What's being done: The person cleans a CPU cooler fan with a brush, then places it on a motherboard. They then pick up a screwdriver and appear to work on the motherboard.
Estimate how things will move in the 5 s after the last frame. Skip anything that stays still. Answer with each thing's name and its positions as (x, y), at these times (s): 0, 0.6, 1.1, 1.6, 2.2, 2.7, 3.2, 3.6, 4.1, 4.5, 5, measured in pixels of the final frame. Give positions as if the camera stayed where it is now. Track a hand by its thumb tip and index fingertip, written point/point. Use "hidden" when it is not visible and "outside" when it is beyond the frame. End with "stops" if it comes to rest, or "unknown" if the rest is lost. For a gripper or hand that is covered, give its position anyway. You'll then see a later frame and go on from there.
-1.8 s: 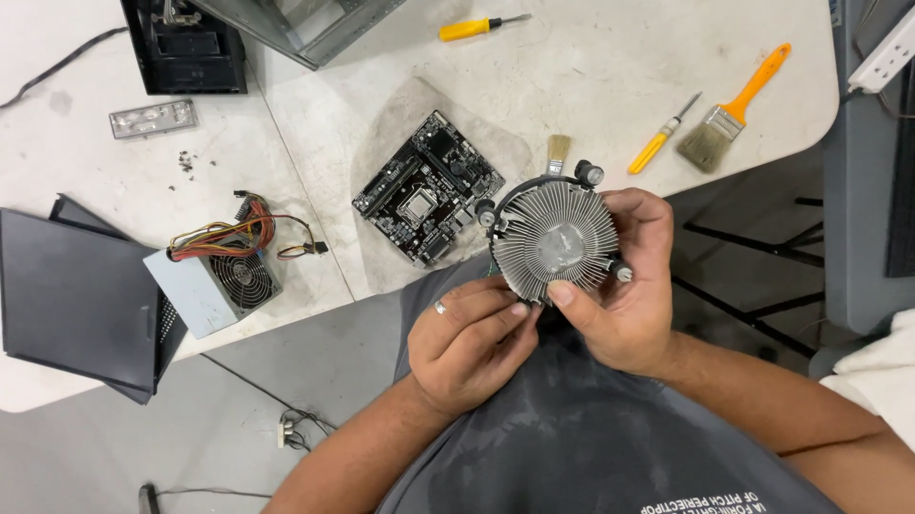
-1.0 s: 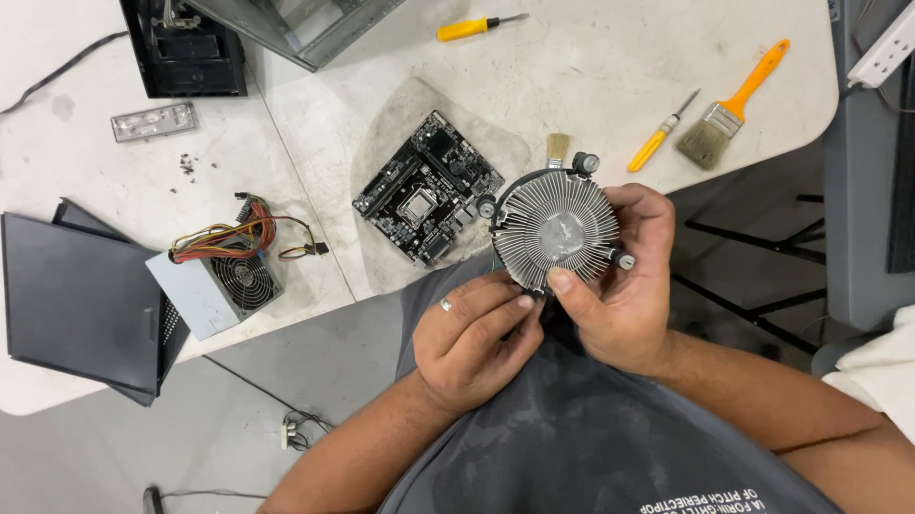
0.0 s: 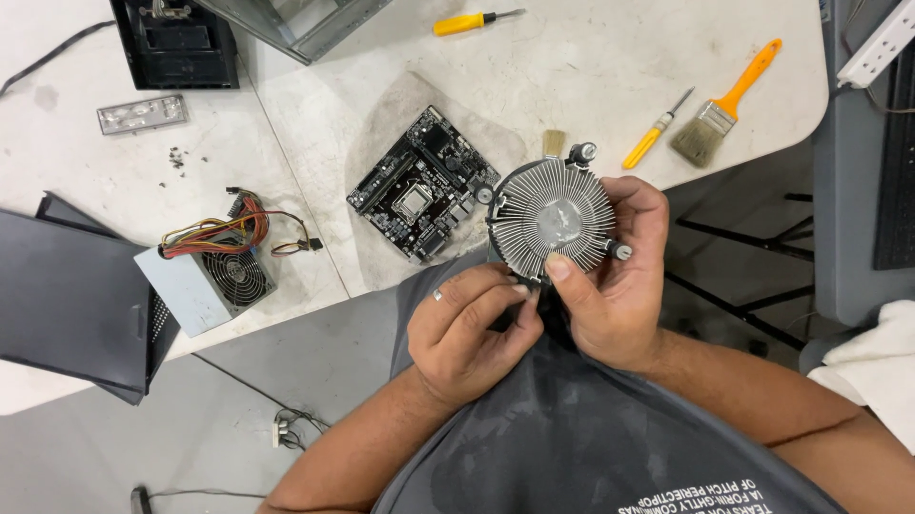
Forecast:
CPU cooler fan with heatsink: (552, 221) (565, 215) (564, 219) (553, 221) (533, 240) (521, 239) (523, 239) (518, 243) (512, 242) (495, 240) (512, 226)
left hand: (535, 288)/(524, 288) (538, 281)/(518, 268) (545, 294)/(529, 287) (540, 297)/(526, 288) (522, 269)/(491, 245) (506, 261)/(483, 227) (497, 264)/(481, 223) (491, 265)/(474, 283) (487, 257)/(467, 198) (492, 266)/(463, 196) (505, 297)/(448, 197)
right hand: (554, 258)/(615, 185) (568, 258)/(638, 180) (564, 263)/(630, 182) (555, 266)/(614, 182) (545, 277)/(584, 172) (540, 254)/(554, 191) (547, 246)/(553, 200) (538, 246)/(541, 200) (539, 243)/(539, 194) (522, 250)/(528, 159) (556, 253)/(535, 173)

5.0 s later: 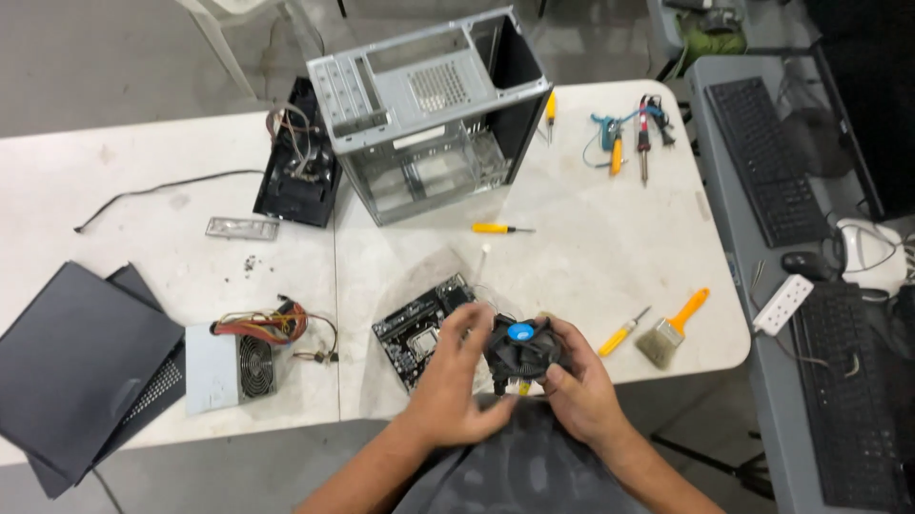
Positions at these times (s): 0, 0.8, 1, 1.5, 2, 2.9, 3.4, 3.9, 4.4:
CPU cooler fan with heatsink: (522, 350) (415, 359) (387, 353) (381, 348) (426, 334) (419, 368) (403, 359) (353, 346) (320, 359)
small blue-handled brush: (545, 317) (545, 317) (545, 317) (554, 315) (489, 359) (477, 345) (457, 347) (395, 389) (373, 375)
left hand: (513, 395)/(493, 310) (384, 341)/(420, 338) (355, 354)/(386, 341) (346, 334)/(369, 318) (410, 303)/(440, 286) (405, 338)/(460, 326) (383, 330)/(445, 315) (331, 323)/(377, 313) (285, 333)/(354, 322)
right hand: (552, 370)/(541, 320) (562, 323)/(559, 343) (536, 346)/(549, 355) (562, 323)/(563, 319) (506, 365)/(487, 352) (501, 348)/(491, 339) (481, 366)/(467, 341) (413, 398)/(409, 385) (389, 387)/(383, 372)

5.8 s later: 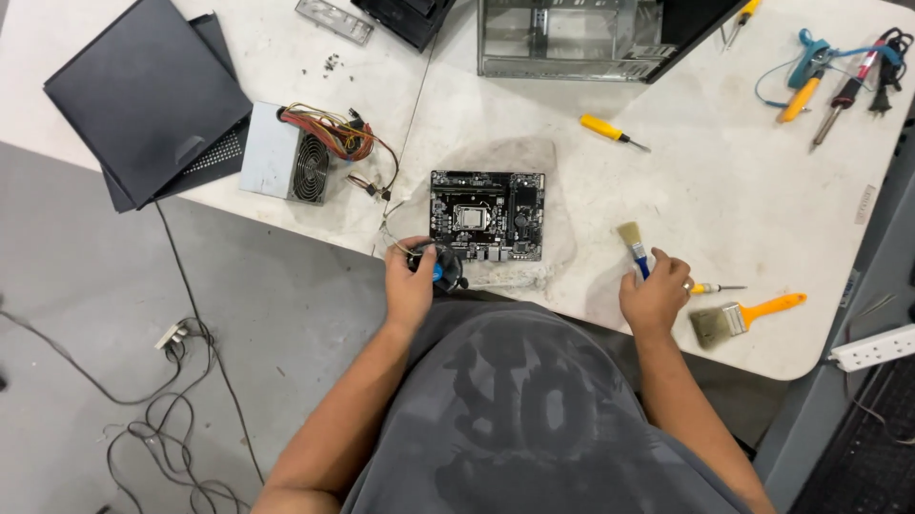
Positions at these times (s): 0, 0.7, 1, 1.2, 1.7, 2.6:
CPU cooler fan with heatsink: (440, 268) (461, 251) (472, 232) (482, 222) (511, 228) (538, 224)
left hand: (427, 247)/(425, 241) (442, 245)/(422, 203) (410, 222)/(419, 209) (416, 216)/(418, 208) (423, 203)/(429, 209) (429, 185)/(451, 192)
right hand: (632, 276)/(655, 255) (458, 282)/(466, 222) (463, 261)/(474, 205) (471, 249)/(491, 196) (490, 236)/(521, 211) (525, 224)/(542, 211)

